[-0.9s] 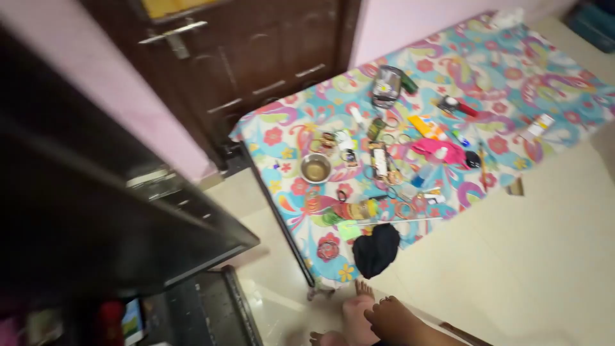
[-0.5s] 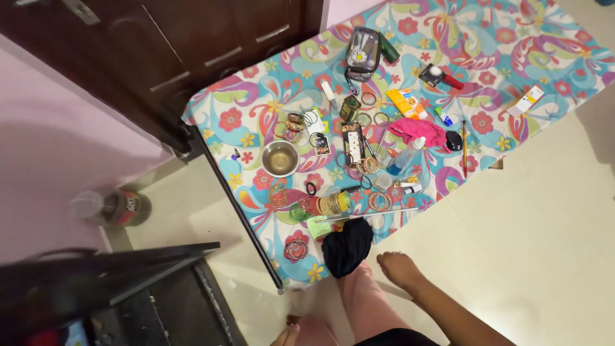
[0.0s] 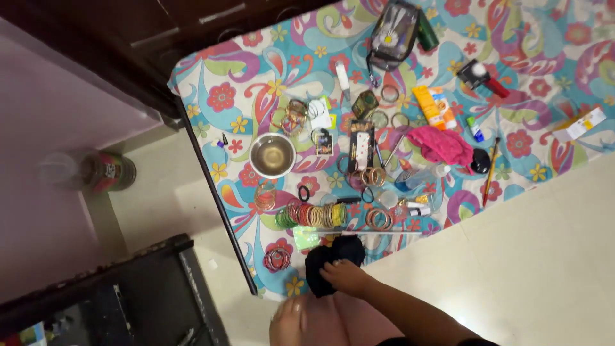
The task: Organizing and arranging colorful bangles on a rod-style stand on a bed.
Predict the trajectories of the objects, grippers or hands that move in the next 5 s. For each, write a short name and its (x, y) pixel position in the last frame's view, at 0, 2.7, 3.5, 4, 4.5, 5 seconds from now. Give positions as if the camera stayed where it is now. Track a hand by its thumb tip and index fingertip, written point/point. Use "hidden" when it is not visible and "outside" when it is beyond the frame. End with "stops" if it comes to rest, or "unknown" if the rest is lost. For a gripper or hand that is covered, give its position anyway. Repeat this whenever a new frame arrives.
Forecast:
black cloth: (332, 261) (345, 284) (467, 343) (464, 341) (462, 338) (459, 335)
thin metal bangle rod: (367, 233) (367, 242) (325, 289) (343, 282) stops
rose-gold and silver bangles: (379, 218) (379, 218) (379, 218) (379, 218) (361, 253) (393, 292)
left hand: (302, 307)/(299, 292) (343, 313)/(343, 311) (306, 294)/(311, 284) (364, 257)/(365, 250) (364, 260)/(362, 254) (391, 307)/(394, 294)
right hand: (335, 282)/(327, 273) (368, 267)/(366, 253) (451, 333)/(456, 336) unknown

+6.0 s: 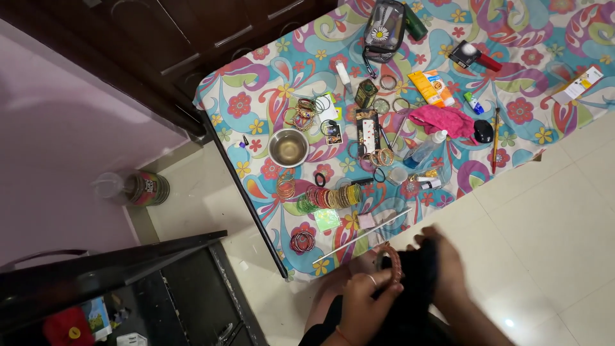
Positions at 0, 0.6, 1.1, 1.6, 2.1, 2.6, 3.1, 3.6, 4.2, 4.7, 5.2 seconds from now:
black cloth: (415, 281) (374, 254) (399, 245) (387, 270) (373, 220) (383, 242) (354, 263) (335, 280) (424, 234) (411, 240) (407, 225)
thin metal bangle rod: (361, 236) (361, 236) (361, 236) (361, 236) (361, 236) (361, 236) (361, 236) (361, 236) (367, 238) (358, 240) (345, 234)
rose-gold and silver bangles: (391, 265) (383, 289) (383, 291) (382, 294) (375, 262) (378, 262) (381, 276) (378, 260) (305, 276) (306, 246) (350, 227)
left hand: (395, 287)/(394, 273) (407, 316)/(407, 310) (393, 322)/(393, 313) (394, 336)/(403, 319) (391, 297)/(394, 288) (380, 292)/(383, 287) (395, 311)/(399, 300) (391, 301)/(390, 293) (319, 291)/(318, 293) (324, 263)/(318, 260) (361, 253)/(358, 254)
right hand: (437, 234)/(428, 235) (400, 263)/(396, 275) (392, 277)/(394, 283) (387, 246)/(371, 251) (402, 265)/(388, 255) (400, 223)/(378, 225) (390, 242)/(380, 246) (376, 247)/(366, 256) (398, 245)/(391, 226) (409, 241)/(398, 233) (397, 235)/(387, 226)

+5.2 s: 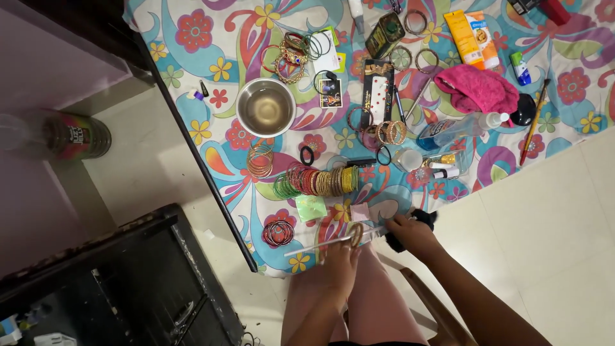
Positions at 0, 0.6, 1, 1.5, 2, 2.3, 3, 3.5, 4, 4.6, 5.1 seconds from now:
black cloth: (413, 227) (425, 213) (406, 243) (393, 267) (392, 281) (438, 271) (366, 281) (371, 249) (368, 276) (399, 203) (413, 196)
thin metal bangle rod: (344, 239) (353, 214) (351, 215) (345, 224) stops
rose-gold and silver bangles: (354, 235) (351, 219) stops
green bangles: (283, 185) (283, 185) (283, 185) (277, 189) (291, 216) (328, 233) (384, 304) (376, 288) (372, 277) (289, 266) (271, 248)
left hand: (354, 249)/(349, 248) (287, 209)/(283, 209) (295, 189)/(275, 193) (285, 190)/(265, 188) (304, 230)/(269, 196) (348, 250)/(305, 202) (394, 331)/(380, 286) (391, 313)/(353, 234) (373, 305)/(385, 285) (298, 274)/(270, 251) (281, 256)/(248, 239)
right hand: (399, 236)/(390, 224) (406, 234)/(392, 211) (400, 237)/(403, 225) (400, 258)/(406, 255) (425, 257)/(412, 259) (501, 279)/(469, 260) (364, 248)/(350, 279) (390, 236)/(366, 237) (378, 257)/(357, 266) (411, 194)/(415, 192) (400, 229)/(390, 222)

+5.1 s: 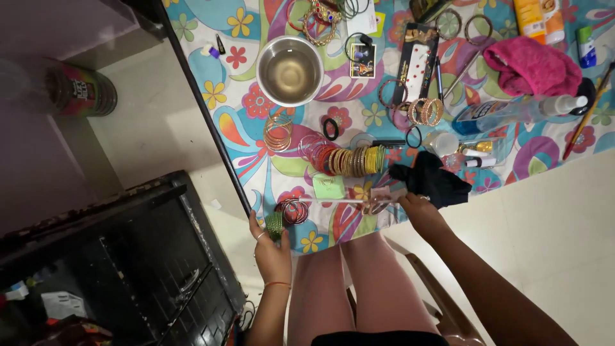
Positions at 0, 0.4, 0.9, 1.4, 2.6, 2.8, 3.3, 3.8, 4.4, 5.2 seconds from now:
black cloth: (434, 180) (434, 180) (434, 180) (434, 180) (434, 180) (434, 180) (421, 171) (473, 205) (357, 214) (372, 218)
thin metal bangle rod: (354, 201) (359, 210) (360, 206) (363, 198) (366, 186) stops
green bangles: (275, 225) (295, 211) (327, 220) (358, 205) (343, 185) stops
red and gold patterned bangles: (313, 149) (313, 149) (313, 149) (313, 149) (310, 144) (307, 145) (293, 146) (305, 174) (324, 187) (405, 243)
left hand: (285, 232)/(250, 213) (306, 222)/(278, 197) (325, 221)/(302, 198) (343, 221)/(332, 191) (310, 157)/(306, 151) (314, 160)/(312, 155) (304, 159)/(302, 153) (311, 189)/(315, 183) (371, 257)/(364, 257) (383, 280)/(381, 270)
right hand: (411, 211)/(402, 202) (409, 213)/(398, 203) (408, 210)/(400, 201) (403, 206)/(396, 197) (395, 215)/(391, 204) (398, 210)/(396, 200) (424, 183)/(442, 162) (518, 187)/(488, 181) (370, 219)/(364, 206) (381, 230)/(375, 213)

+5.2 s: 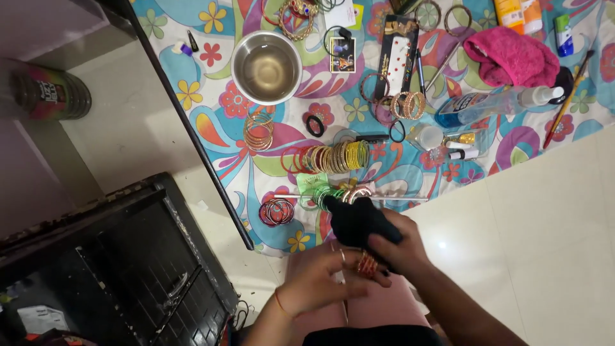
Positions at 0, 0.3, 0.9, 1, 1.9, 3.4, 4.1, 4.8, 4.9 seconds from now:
black cloth: (363, 225) (365, 234) (380, 280) (417, 239) (436, 171) (436, 171) (424, 172) stops
thin metal bangle rod: (351, 197) (351, 197) (351, 197) (351, 197) (346, 203) (338, 197) stops
red and gold patterned bangles: (367, 263) (386, 271) (327, 235) (294, 226) (270, 207) (317, 202) (313, 198) stops
plain red bangles: (297, 161) (297, 161) (297, 161) (297, 161) (297, 161) (297, 161) (292, 167) (306, 169) (305, 168)
left hand: (373, 288)/(371, 278) (387, 297)/(387, 300) (337, 275)/(342, 263) (311, 254)/(311, 244) (273, 217)/(271, 216) (324, 206)/(318, 197) (290, 173)/(279, 173) (311, 183)/(307, 178) (309, 180)/(305, 175)
right hand: (372, 237)/(367, 220) (386, 225)/(360, 226) (391, 227)/(377, 234) (428, 219)/(418, 230) (403, 211)/(393, 201) (387, 204)/(384, 197) (411, 195)/(424, 174) (406, 189)/(418, 163) (414, 186)/(421, 166)

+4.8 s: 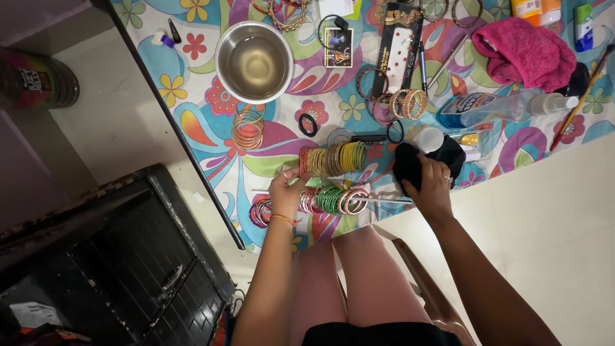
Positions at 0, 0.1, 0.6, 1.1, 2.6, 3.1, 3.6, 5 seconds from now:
black cloth: (427, 163) (429, 163) (455, 185) (364, 227) hidden hidden hidden (362, 301)
plain red bangles: (304, 161) (303, 160) (296, 172) (389, 244) (326, 60) (306, 45) stops
stack of gold bangles: (320, 161) (320, 161) (320, 161) (320, 161) (320, 161) (320, 161) (302, 155) (271, 178)
left hand: (308, 175)/(303, 169) (305, 172)/(302, 166) (305, 184)/(303, 175) (379, 275)/(384, 264) (337, 76)/(338, 69) (337, 57)/(333, 46) (293, 160)/(288, 157) (301, 186)/(299, 172)
right hand: (406, 183)/(420, 156) (414, 180)/(422, 159) (487, 192)/(486, 175) (383, 208)/(363, 216) unknown

